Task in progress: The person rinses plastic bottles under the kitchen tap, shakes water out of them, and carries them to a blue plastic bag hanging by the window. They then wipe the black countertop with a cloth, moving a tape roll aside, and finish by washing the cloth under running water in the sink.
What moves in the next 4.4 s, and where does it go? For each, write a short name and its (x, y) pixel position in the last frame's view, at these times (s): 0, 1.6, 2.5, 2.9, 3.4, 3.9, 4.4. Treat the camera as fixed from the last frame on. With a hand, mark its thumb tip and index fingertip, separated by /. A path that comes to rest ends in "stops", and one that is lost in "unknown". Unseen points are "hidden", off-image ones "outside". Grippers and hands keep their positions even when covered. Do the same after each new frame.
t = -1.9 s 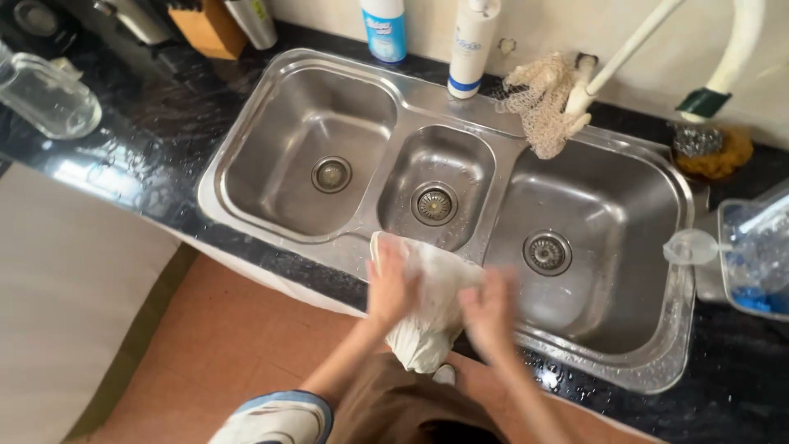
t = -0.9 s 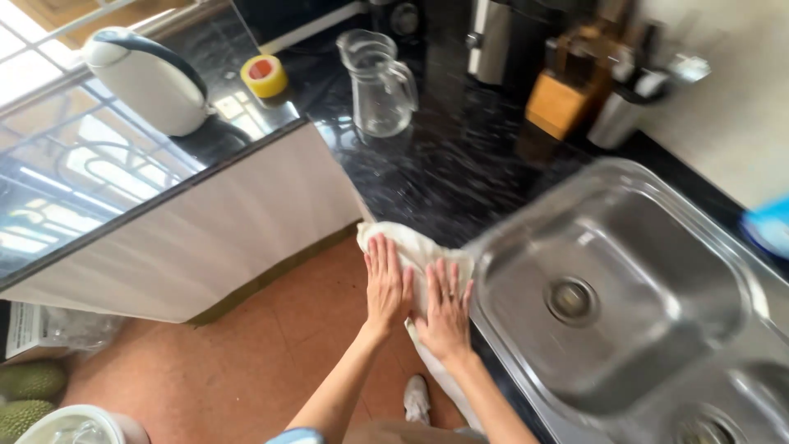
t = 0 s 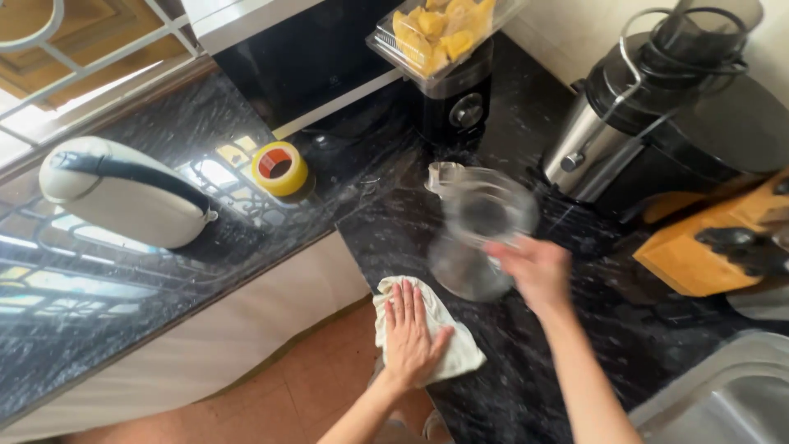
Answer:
white cloth: (432, 331) (461, 255) (444, 257) (461, 252) (651, 403) (550, 325) (553, 337)
clear glass pitcher: (481, 234) outside (572, 222) (574, 208) stops
left hand: (447, 325)/(409, 287) (463, 252)/(457, 225) (454, 275)/(455, 244) (469, 266)/(473, 230) (600, 407)/(619, 368) (498, 315)/(503, 295) (505, 356)/(524, 331)
right hand: (497, 253)/(495, 253) outside (582, 251)/(587, 283) (647, 325)/(651, 318) outside outside (558, 434)/(538, 431)

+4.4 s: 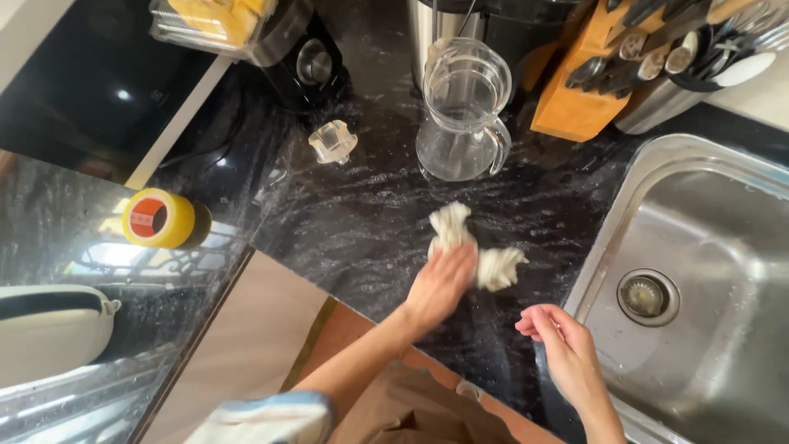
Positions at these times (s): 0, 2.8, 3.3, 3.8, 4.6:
white cloth: (475, 250) hidden hidden (222, 375) (333, 188)
small clear plastic cap: (332, 142) (332, 142) (332, 142) (332, 142) (314, 134)

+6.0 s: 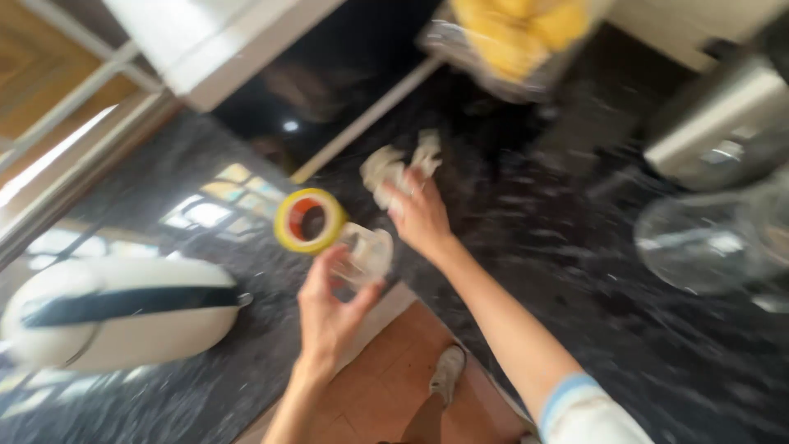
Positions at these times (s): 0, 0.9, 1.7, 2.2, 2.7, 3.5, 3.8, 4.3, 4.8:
white cloth: (401, 173) (666, 342) (691, 328) outside outside (308, 277) (268, 203) (207, 270) (236, 192)
small clear plastic cap: (362, 255) (494, 185) stops
white kettle with dark blue handle: (123, 312) (123, 312) (123, 312) (123, 312) (123, 312) (125, 289) (85, 214) (95, 115) (107, 122)
left hand: (376, 282)/(342, 245) (483, 232)/(450, 188) (532, 327)/(535, 304) (522, 373)/(521, 353) outside/(520, 423) (147, 320)/(33, 321) (102, 241)/outside (100, 145)/(9, 130) (98, 333)/(86, 328)
right hand: (396, 205)/(391, 179) (639, 348)/(661, 335) (668, 378)/(685, 355) outside outside (271, 293)/(268, 261) (244, 213)/(244, 186) (217, 289)/(216, 266) (239, 205)/(244, 194)

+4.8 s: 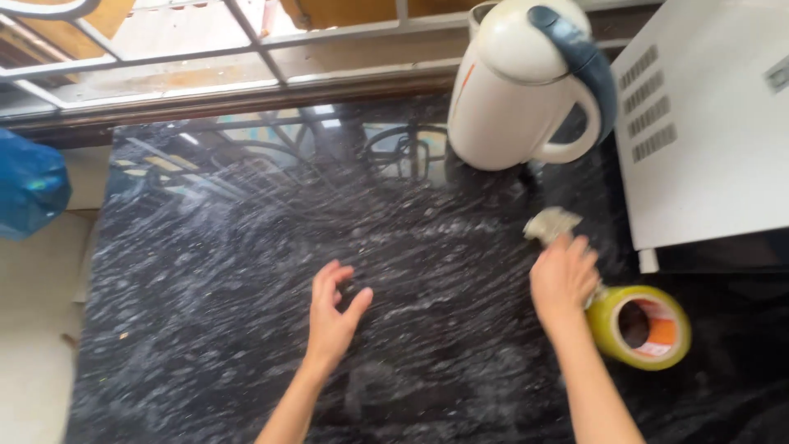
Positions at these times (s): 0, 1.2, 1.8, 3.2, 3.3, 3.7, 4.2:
white cloth: (555, 234) (467, 327) (499, 299) (511, 267) (519, 249) (490, 251) (553, 279)
yellow tape roll: (639, 327) (639, 327) (642, 331) outside stops
left hand: (372, 292)/(352, 268) (467, 354)/(459, 349) (536, 309)/(544, 271) (573, 319)/(558, 250) (588, 307)/(572, 243) (556, 282)/(533, 224) (615, 336)/(605, 279)
right hand: (548, 250)/(563, 243) (476, 372)/(501, 350) (602, 354)/(627, 341) unknown

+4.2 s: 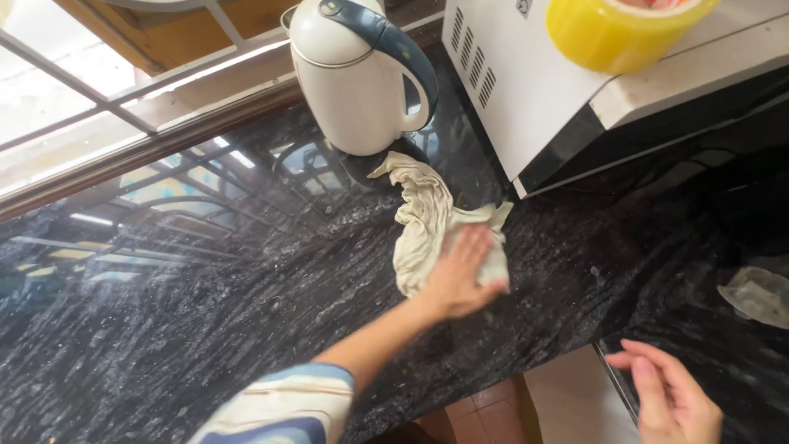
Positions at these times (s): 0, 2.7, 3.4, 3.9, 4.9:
white cloth: (438, 234) (258, 273) outside outside outside
left hand: (499, 264)/(480, 218) (305, 251)/(315, 227) outside outside/(61, 439) outside
right hand: (642, 364)/(629, 348) (433, 370)/(428, 368) (151, 381)/(153, 371) outside outside

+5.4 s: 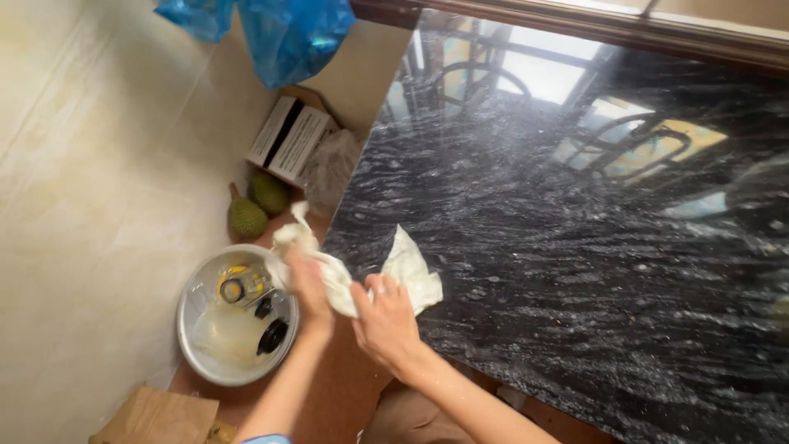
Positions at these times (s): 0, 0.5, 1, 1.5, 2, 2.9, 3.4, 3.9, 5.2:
white cloth: (357, 274) (487, 226) (531, 259) (662, 257) (698, 264) outside outside (619, 326) (496, 379)
left hand: (315, 260)/(303, 239) (519, 243)/(517, 200) (536, 169)/(525, 142) (656, 108)/(649, 92) (720, 146)/(685, 109) (706, 218)/(716, 201) (491, 376)/(513, 382) (517, 351)/(558, 397) (435, 324)/(456, 332)
right hand: (359, 313)/(358, 286) (479, 303)/(504, 277) (567, 362)/(587, 333) (712, 367)/(746, 358) (747, 353)/outside (763, 277)/outside outside (596, 330)/(597, 312) (508, 381)/(522, 355)

